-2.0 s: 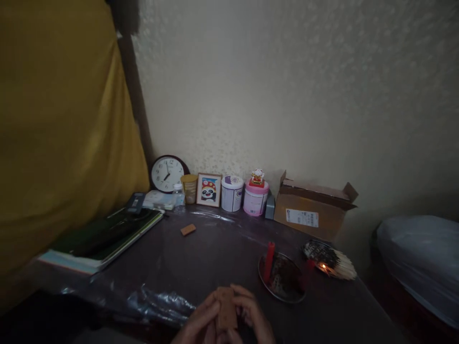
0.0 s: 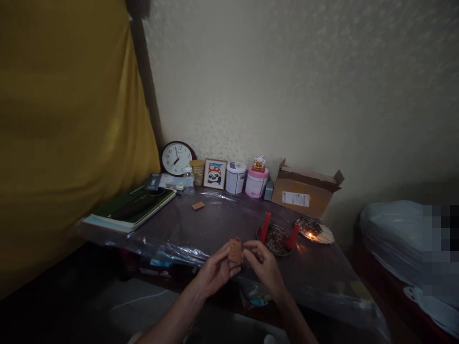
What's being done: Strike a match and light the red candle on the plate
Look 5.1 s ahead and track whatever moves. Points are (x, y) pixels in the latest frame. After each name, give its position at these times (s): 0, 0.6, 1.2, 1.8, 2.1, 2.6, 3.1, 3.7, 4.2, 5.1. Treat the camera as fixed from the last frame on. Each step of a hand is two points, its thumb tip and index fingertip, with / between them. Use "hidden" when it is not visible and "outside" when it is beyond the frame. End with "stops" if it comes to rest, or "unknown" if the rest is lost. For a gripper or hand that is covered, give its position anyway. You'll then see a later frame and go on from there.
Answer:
small brown matchbox: (235, 252) (239, 262) (237, 267) (237, 275) (237, 277) (238, 277) (238, 265) (235, 250) stops
wooden matchstick: hidden hidden hidden hidden hidden hidden (253, 250) (240, 259) (239, 261) (241, 252)
left hand: (231, 248)/(237, 242) (233, 255)/(245, 253) (233, 258)/(244, 260) (234, 264)/(244, 268) (235, 265)/(246, 270) (234, 266)/(247, 263) (234, 260)/(241, 245) (230, 249)/(232, 233) (229, 247)/(231, 232) (232, 245)/(234, 238)
right hand: (244, 252)/(243, 249) (250, 248)/(249, 254) (249, 258)/(244, 260) (249, 268)/(247, 271) (250, 270)/(248, 273) (250, 266)/(248, 271) (258, 253)/(253, 252) (245, 259)/(244, 263) (244, 261)/(241, 262) (247, 254)/(245, 257)

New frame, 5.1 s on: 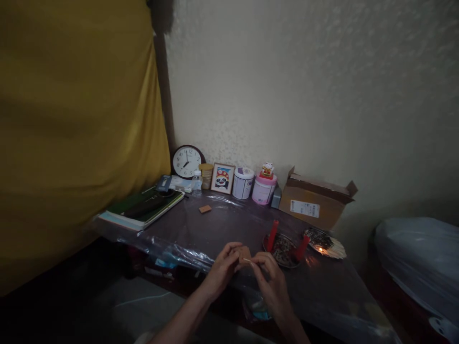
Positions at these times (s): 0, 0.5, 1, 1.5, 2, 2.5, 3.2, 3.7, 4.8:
small brown matchbox: (243, 255) (240, 253) (241, 255) (245, 255) (247, 255) (242, 264) (248, 271) (249, 271) (227, 287)
wooden matchstick: (247, 260) (252, 256) (254, 256) (255, 256) (257, 253) (259, 257) (258, 268) (264, 266) (284, 254)
left hand: (238, 252)/(241, 245) (242, 259)/(241, 244) (243, 260)/(242, 249) (245, 261)/(245, 251) (244, 257)/(245, 251) (240, 267)/(242, 260) (243, 278)/(244, 268) (244, 277)/(246, 269) (222, 286)/(226, 280)
right hand: (253, 263)/(251, 265) (255, 259)/(254, 262) (261, 262)/(256, 261) (259, 262)/(256, 260) (263, 258)/(258, 256) (265, 259)/(263, 256) (265, 276)/(260, 271) (274, 276)/(268, 271) (295, 260)/(289, 257)

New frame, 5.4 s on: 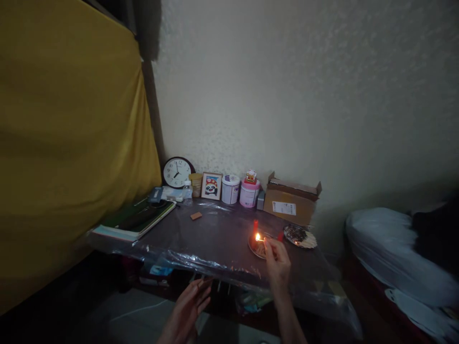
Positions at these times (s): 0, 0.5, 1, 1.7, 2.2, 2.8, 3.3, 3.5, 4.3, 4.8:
wooden matchstick: (263, 240) (263, 235) (263, 230) (264, 223) (261, 220) (261, 220) (260, 221) (261, 221) (268, 217) (266, 233)
right hand: (267, 243)/(264, 241) (268, 239)/(266, 237) (268, 234)/(266, 231) (269, 225)/(269, 225) (267, 222)/(267, 223) (266, 222)/(266, 223) (265, 222)/(265, 223) (266, 223)/(265, 223) (278, 220)/(275, 222) (266, 234)/(267, 242)

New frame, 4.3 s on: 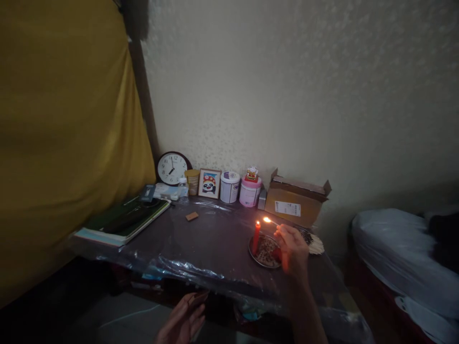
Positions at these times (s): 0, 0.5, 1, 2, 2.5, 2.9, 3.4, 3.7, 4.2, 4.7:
small brown matchbox: (199, 299) (197, 301) (198, 303) (200, 300) (209, 291) (216, 283) (226, 272) (230, 270) (230, 277) (230, 279)
wooden matchstick: (273, 224) (272, 244) (261, 254) (322, 248) (316, 242) hidden hidden hidden hidden hidden
right hand: (285, 228)/(282, 229) (272, 247)/(272, 256) (268, 257)/(270, 258) (330, 250)/(327, 251) (323, 239)/(321, 243) (326, 247)/(323, 246) (229, 275)/(226, 266) (228, 283)/(230, 265) (233, 284)/(234, 274) (234, 290)/(234, 278)

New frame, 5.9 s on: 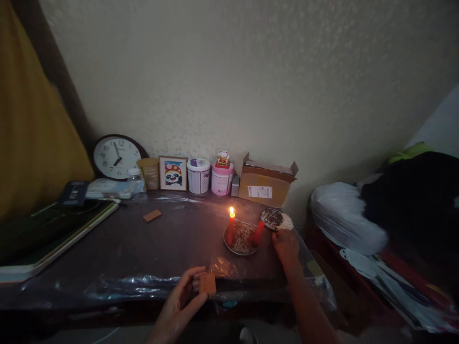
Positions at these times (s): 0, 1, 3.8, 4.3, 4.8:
small brown matchbox: (207, 284) (203, 281) (193, 275) (195, 270) (195, 276)

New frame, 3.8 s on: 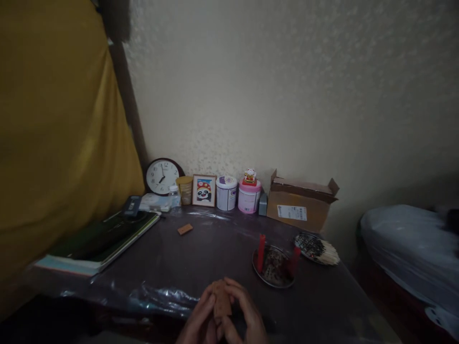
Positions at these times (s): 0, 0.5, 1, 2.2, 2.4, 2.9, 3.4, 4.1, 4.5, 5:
small brown matchbox: (222, 302) (224, 296) (224, 304) (230, 327) (230, 329) (230, 333) (230, 339) (230, 339) (231, 341) (229, 326)
right hand: (224, 315)/(224, 290) (225, 304)/(223, 283) (234, 296)/(231, 289) (241, 309)/(235, 312) (241, 311)/(236, 315) (242, 314)/(235, 316) (242, 320)/(236, 327) (244, 322)/(238, 328) (244, 323)/(241, 331) (260, 296)/(253, 291)

